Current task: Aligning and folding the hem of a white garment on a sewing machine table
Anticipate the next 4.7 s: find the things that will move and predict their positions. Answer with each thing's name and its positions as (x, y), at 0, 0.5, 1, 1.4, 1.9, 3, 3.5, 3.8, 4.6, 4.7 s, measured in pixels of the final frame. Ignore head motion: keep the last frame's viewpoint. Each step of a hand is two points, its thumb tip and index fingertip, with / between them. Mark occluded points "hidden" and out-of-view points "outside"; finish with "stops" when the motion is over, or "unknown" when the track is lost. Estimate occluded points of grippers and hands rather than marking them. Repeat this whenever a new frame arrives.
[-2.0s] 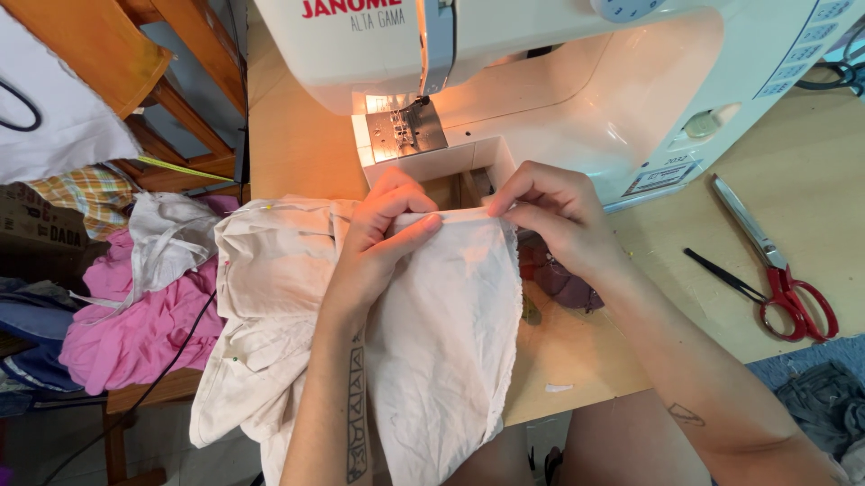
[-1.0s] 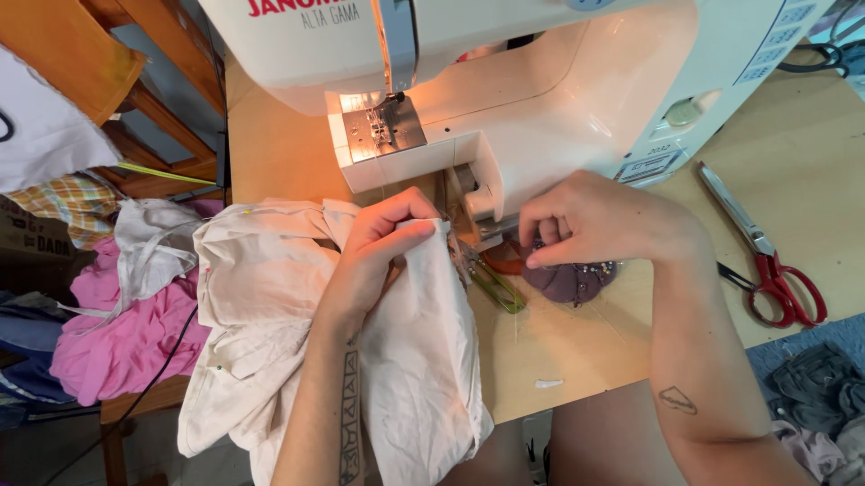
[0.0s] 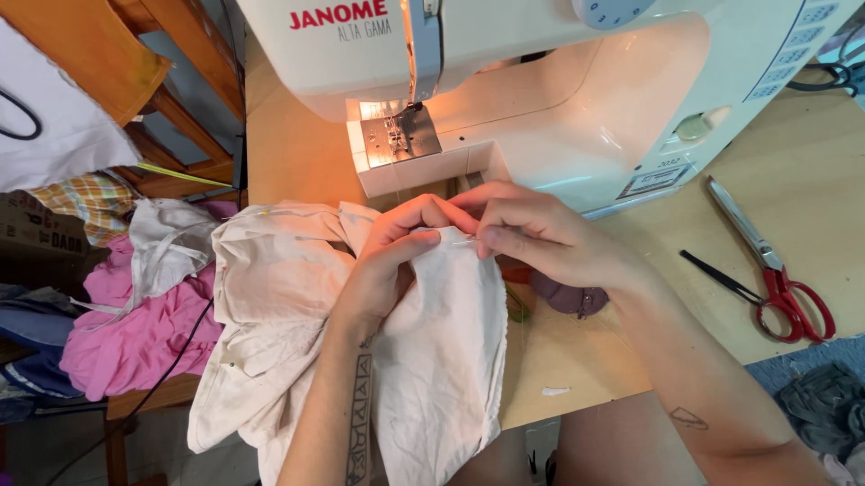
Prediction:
left hand: (445, 233)/(438, 255) (449, 232)/(449, 247) (452, 226)/(442, 244) (459, 225)/(447, 244) (458, 226)/(458, 244) (448, 229)/(456, 231) (454, 228)/(448, 240) (468, 239)/(463, 247) (429, 227)/(430, 244) (429, 228)/(430, 244)
right hand: (490, 230)/(486, 255) (493, 223)/(499, 250) (496, 228)/(506, 247) (476, 225)/(490, 242) (475, 228)/(495, 248) (473, 224)/(490, 248) (455, 235)/(473, 264) (465, 229)/(494, 263) (526, 175)/(522, 232) (536, 170)/(514, 213)

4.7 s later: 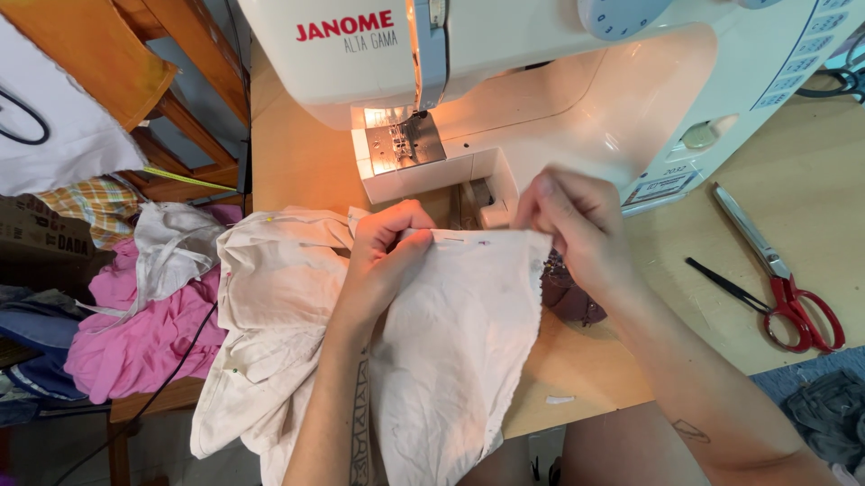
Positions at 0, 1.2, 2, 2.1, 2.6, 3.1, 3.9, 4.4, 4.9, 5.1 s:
white garment: (395, 337) (378, 346) (364, 347) (357, 350) (357, 348) (362, 345) (394, 331) (398, 342) (395, 335) (400, 333)
left hand: (432, 236)/(434, 251) (291, 219)/(253, 190) (477, 289)/(490, 258) (485, 300)/(499, 264) (476, 312)/(498, 280) (478, 268)/(480, 239) (356, 200)/(347, 213) (316, 222)/(290, 189) (379, 201)/(329, 164) (387, 193)/(352, 182)
right hand: (540, 179)/(518, 221) (492, 240)/(485, 250) (502, 208)/(441, 217) (508, 201)/(438, 222) (469, 229)/(446, 244) (451, 266)/(443, 241) (577, 164)/(572, 161) (551, 230)/(535, 233) (502, 223)/(470, 254) (478, 239)/(453, 235)

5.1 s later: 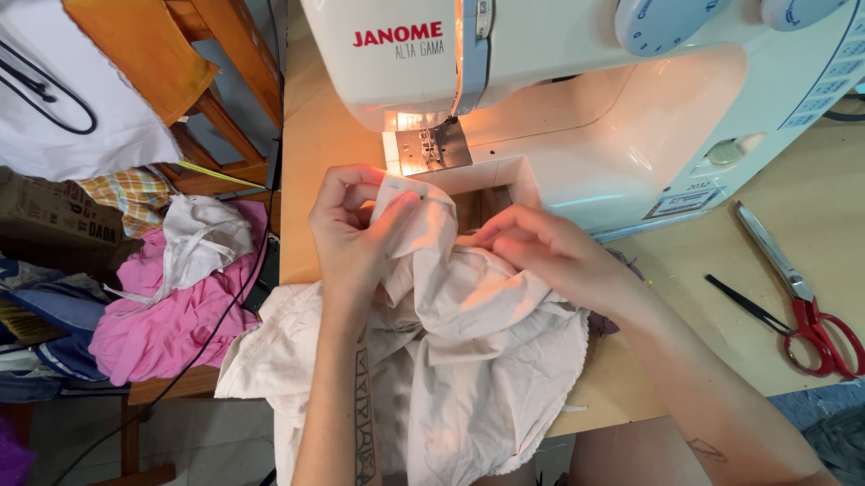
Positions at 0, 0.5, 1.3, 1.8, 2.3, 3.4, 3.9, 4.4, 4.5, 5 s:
sewing pin: (422, 198) (459, 217) hidden hidden hidden hidden hidden (430, 181) stops
left hand: (415, 194)/(381, 182) (437, 210)/(425, 209) (415, 190)/(409, 152) (424, 192)/(389, 170) (376, 200)/(369, 199) (429, 216)/(422, 175) (433, 211)/(434, 165) stops
right hand: (501, 243)/(475, 239) (484, 246)/(494, 203) (461, 190)/(470, 184) (456, 186)/(456, 172) (464, 184)/(457, 166) (438, 179)/(439, 173) (439, 176)/(439, 171) (497, 88)/(489, 82) (492, 76)/(478, 71) (502, 92)/(482, 87)

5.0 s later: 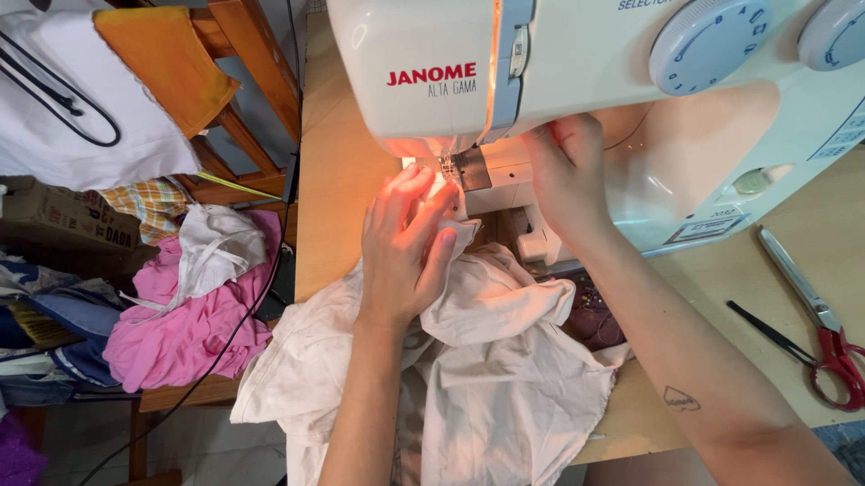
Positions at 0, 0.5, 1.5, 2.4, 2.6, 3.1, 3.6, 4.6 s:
white garment: (432, 351) (432, 353) (434, 350) (458, 344) (454, 339) (441, 344) stops
left hand: (452, 232)/(454, 191) (456, 237)/(455, 193) (437, 228)/(454, 192) (454, 213)/(461, 195) (457, 203)/(458, 195) (451, 194)/(437, 182) (457, 195)/(440, 177) (453, 197)/(439, 172)
right hand: (527, 117)/(507, 111) (493, 126)/(477, 128) (473, 210)/(482, 226) (656, 274)/(648, 271) (611, 283)/(649, 283) (716, 158)/(723, 208) (739, 159)/(742, 221) (739, 160)/(742, 227)

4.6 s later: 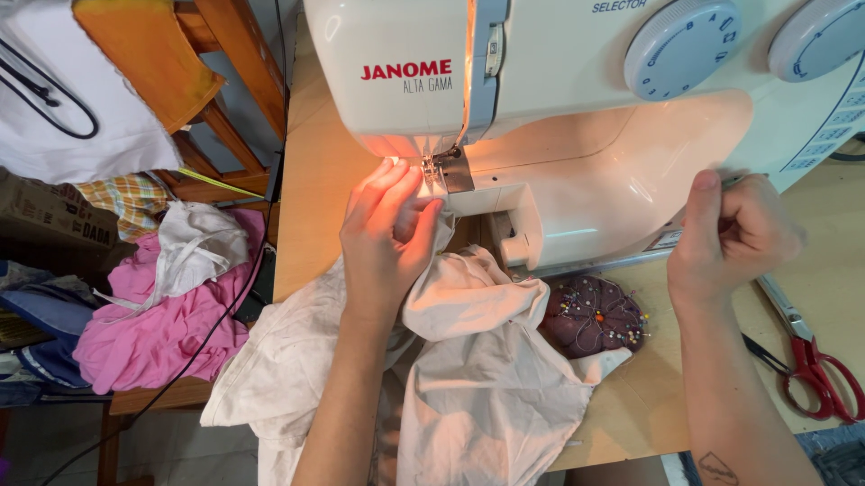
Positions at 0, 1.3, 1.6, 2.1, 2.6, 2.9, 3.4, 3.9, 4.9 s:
white garment: (419, 347) (413, 350) (405, 352) (395, 354) (398, 352) stops
left hand: (433, 200)/(419, 174) (443, 204)/(417, 174) (439, 207)/(415, 177) (418, 216)/(408, 177) (420, 202)/(415, 175) (431, 203)/(424, 195) (434, 204)/(415, 195) (439, 207)/(416, 191) (394, 225)/(381, 182)
right hand: (712, 171)/(715, 237) (568, 212)/(572, 220) (472, 213)/(470, 223) (426, 243)/(433, 247) (432, 252)/(440, 267) (434, 251)/(441, 269) (432, 246)/(439, 270) (437, 245)/(442, 266) (443, 257)/(446, 261)

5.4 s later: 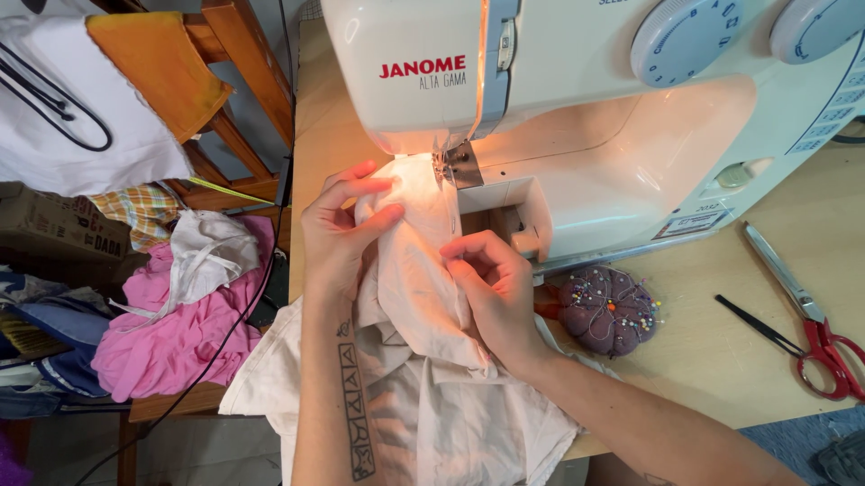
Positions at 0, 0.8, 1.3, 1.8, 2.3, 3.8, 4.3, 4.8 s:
left hand: (404, 207)/(384, 186) (371, 200)/(377, 186) (424, 211)/(418, 194) (423, 208)/(415, 191) (436, 214)/(423, 194) (420, 213)/(418, 178) (424, 213)/(419, 177) (415, 205)/(418, 173)
right hand: (454, 261)/(448, 255) (458, 259)/(441, 250) (450, 264)/(444, 255) (449, 255)/(443, 253) (459, 249)/(458, 257) (442, 245)/(453, 240) stops

